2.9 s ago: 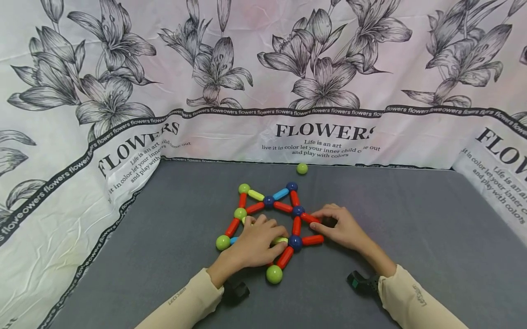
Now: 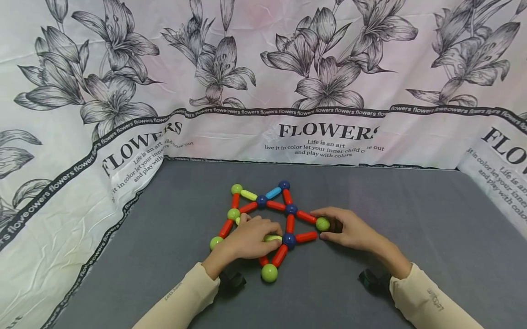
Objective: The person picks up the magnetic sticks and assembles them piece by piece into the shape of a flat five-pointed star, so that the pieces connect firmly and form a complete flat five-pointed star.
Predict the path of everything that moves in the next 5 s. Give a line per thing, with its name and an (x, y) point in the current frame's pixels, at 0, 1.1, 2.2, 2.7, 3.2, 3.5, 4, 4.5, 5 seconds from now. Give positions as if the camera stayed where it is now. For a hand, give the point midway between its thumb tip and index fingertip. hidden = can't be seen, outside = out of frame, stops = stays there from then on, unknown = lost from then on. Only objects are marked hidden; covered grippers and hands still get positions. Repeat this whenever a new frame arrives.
green magnetic ball: (323, 224) (322, 228) (316, 235) (324, 206) (303, 178) (288, 182) stops
star of colorful magnetic sticks and balls: (263, 227) (264, 227) (260, 228) (276, 217) (281, 211) (292, 226) stops
left hand: (286, 240) (286, 240) (300, 239) (288, 216) (261, 210) (267, 230) (280, 230) stops
right hand: (318, 225) (314, 235) (315, 234) (311, 230) (320, 219) (324, 213) (314, 229) stops

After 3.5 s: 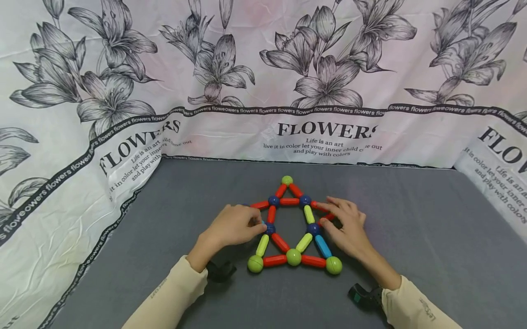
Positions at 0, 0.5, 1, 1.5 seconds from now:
left hand: (266, 229) (279, 228) stops
right hand: (323, 212) (313, 228) stops

